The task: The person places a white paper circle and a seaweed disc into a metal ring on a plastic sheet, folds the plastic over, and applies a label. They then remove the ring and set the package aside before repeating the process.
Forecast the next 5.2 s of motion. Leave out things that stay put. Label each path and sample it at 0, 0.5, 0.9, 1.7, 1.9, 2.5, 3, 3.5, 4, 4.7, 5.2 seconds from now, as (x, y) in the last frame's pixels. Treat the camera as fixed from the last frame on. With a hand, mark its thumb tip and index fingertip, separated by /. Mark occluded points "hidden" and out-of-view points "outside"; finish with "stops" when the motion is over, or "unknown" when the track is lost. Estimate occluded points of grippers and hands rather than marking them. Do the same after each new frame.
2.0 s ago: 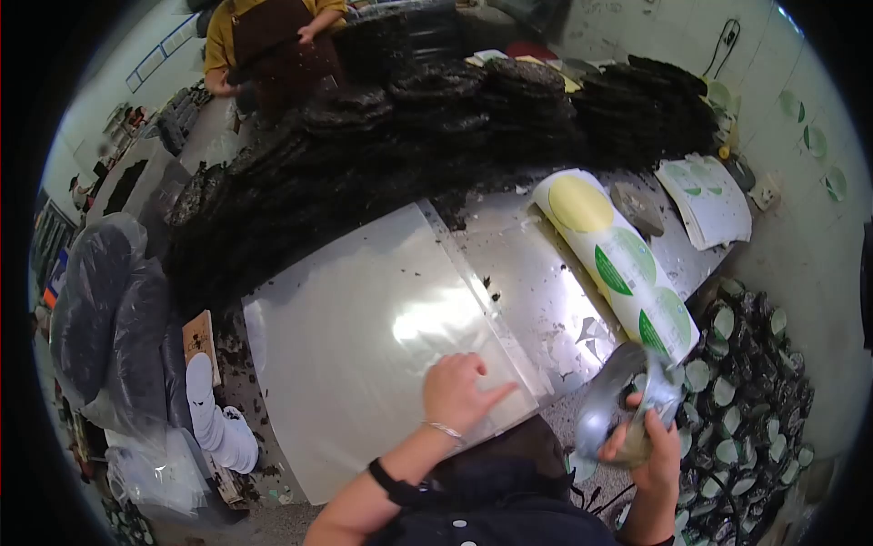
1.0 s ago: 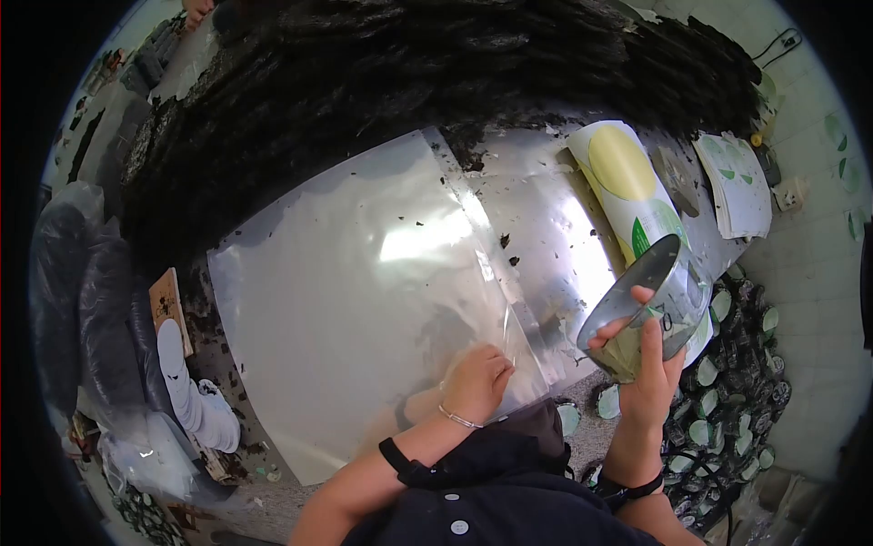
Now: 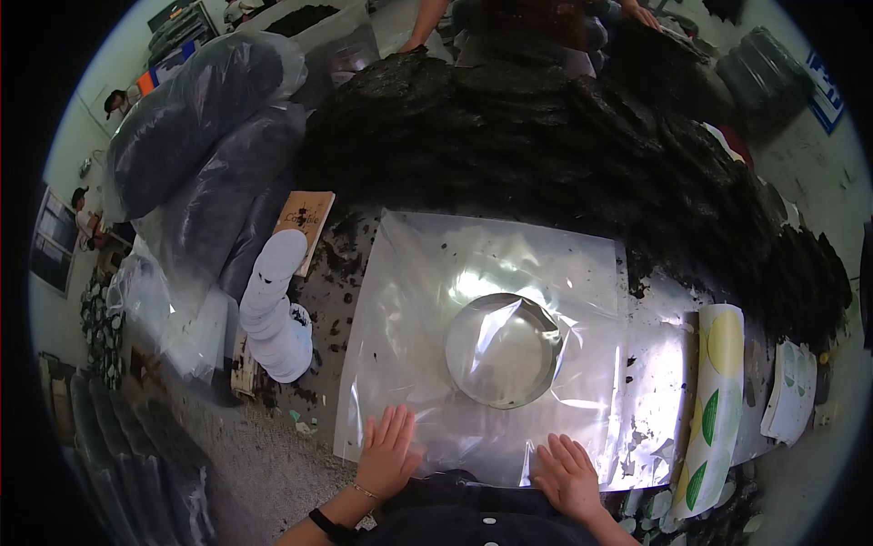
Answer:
dark seaweed disc: hidden hidden (609, 92) (526, 304) (510, 337) (503, 353) (503, 350) hidden hidden hidden hidden
dark seaweed disc: hidden hidden hidden (613, 119) (613, 119) (613, 119) (607, 109) (512, 350) (501, 346) (502, 352) (506, 353)
left hand: (422, 444)/(410, 409) (296, 268)/(296, 269) (291, 270)/(287, 278) (482, 394)/(476, 364) (504, 384)/(493, 310) (485, 387)/(496, 314) (467, 283)/(449, 264) (527, 294)/(525, 264) (527, 373)/(540, 332) (532, 382)/(540, 328) (474, 459)/(435, 412)
right hand: (542, 472)/(544, 444) (683, 291)/(674, 291) (617, 132)/(627, 76) (555, 378)/(538, 343) (527, 404)/(509, 365) (500, 381)/(508, 332) (643, 136)/(633, 105) (539, 404)/(515, 375) (524, 390)/(531, 363) (613, 446)/(595, 463) (511, 376)/(555, 331)

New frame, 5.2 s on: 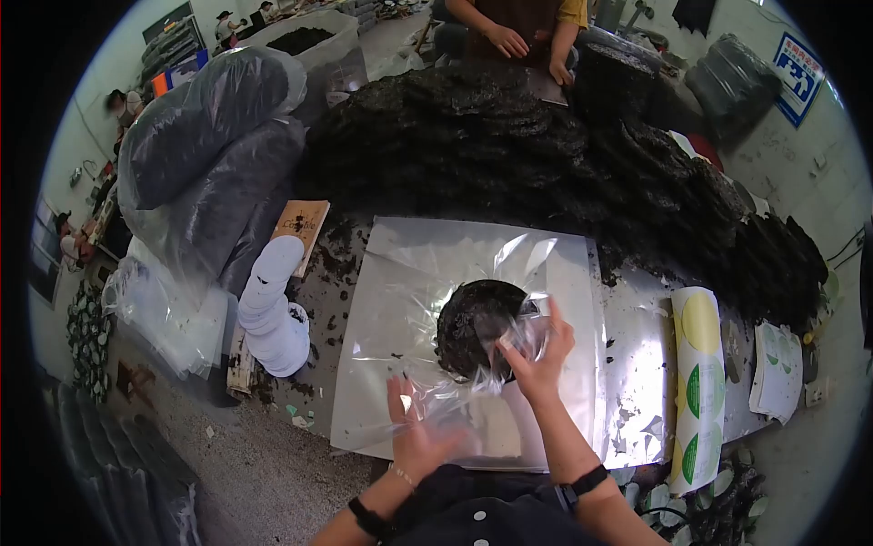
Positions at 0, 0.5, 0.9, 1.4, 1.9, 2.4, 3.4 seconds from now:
clear plastic sheet: (471, 341) (493, 322) (495, 335) stops
round green and white label: (704, 389) (704, 389) (704, 389) (704, 389) (709, 384) (724, 394) (483, 333)
left hand: (471, 430)/(432, 387) (467, 359)/(461, 318) (487, 334)/(501, 325) (491, 336)/(510, 299) (495, 339)/(515, 301) (495, 339)/(514, 299) (490, 357)/(492, 337)
right hand: (499, 345)/(535, 302) (484, 333)/(479, 312) (511, 341)/(518, 319) (527, 340)/(531, 318) (684, 402)/(694, 390) (729, 398)/(726, 405) (477, 333)/(473, 298)

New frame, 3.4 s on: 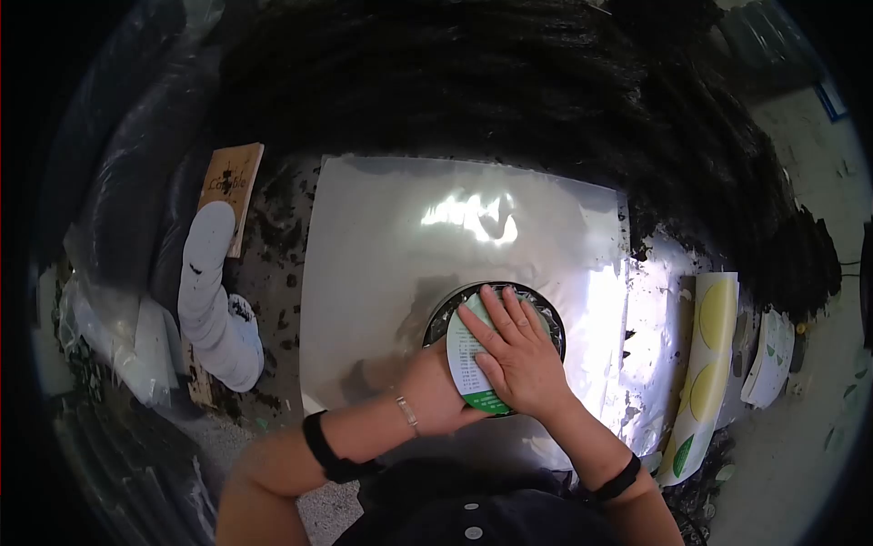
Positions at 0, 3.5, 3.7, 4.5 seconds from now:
metal ring: (494, 341) (472, 321) stops
clear plastic sheet: (464, 300) (473, 282) (463, 304) (470, 316)
left hand: (493, 394)/(496, 355) (617, 417)/(637, 402) (554, 451)/(583, 425) (223, 260)/(212, 258)
right hand: (476, 358)/(471, 307) (448, 425)/(445, 402) (490, 507)/(480, 492) (608, 422)/(612, 409)

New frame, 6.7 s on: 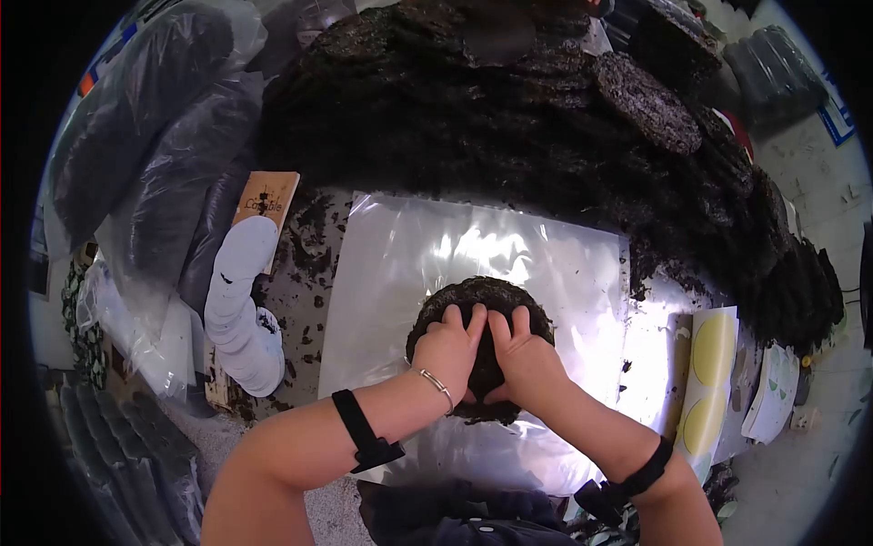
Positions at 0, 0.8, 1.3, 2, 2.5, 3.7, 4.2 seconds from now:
clear plastic sheet: (477, 344) (477, 344) (477, 344) (477, 344) (477, 344) (460, 356) (467, 354)
dark seaweed disc: (480, 348) (492, 361) hidden hidden hidden hidden hidden
dark seaweed disc: (648, 102) (648, 102) (482, 345) (475, 349) (477, 349) (471, 366) (471, 366)
left hand: (466, 401)/(476, 315) (466, 337)/(481, 303) (304, 335)/(365, 271) (491, 385)/(516, 337) (509, 401)/(525, 342) (334, 425)/(357, 432) (401, 445)/(404, 440)
right hand: (493, 390)/(493, 320) (607, 249)/(613, 227) (516, 417)/(493, 401) (505, 397)/(508, 378) (586, 390)/(623, 369) (442, 512)/(443, 491) (486, 429)/(477, 416)

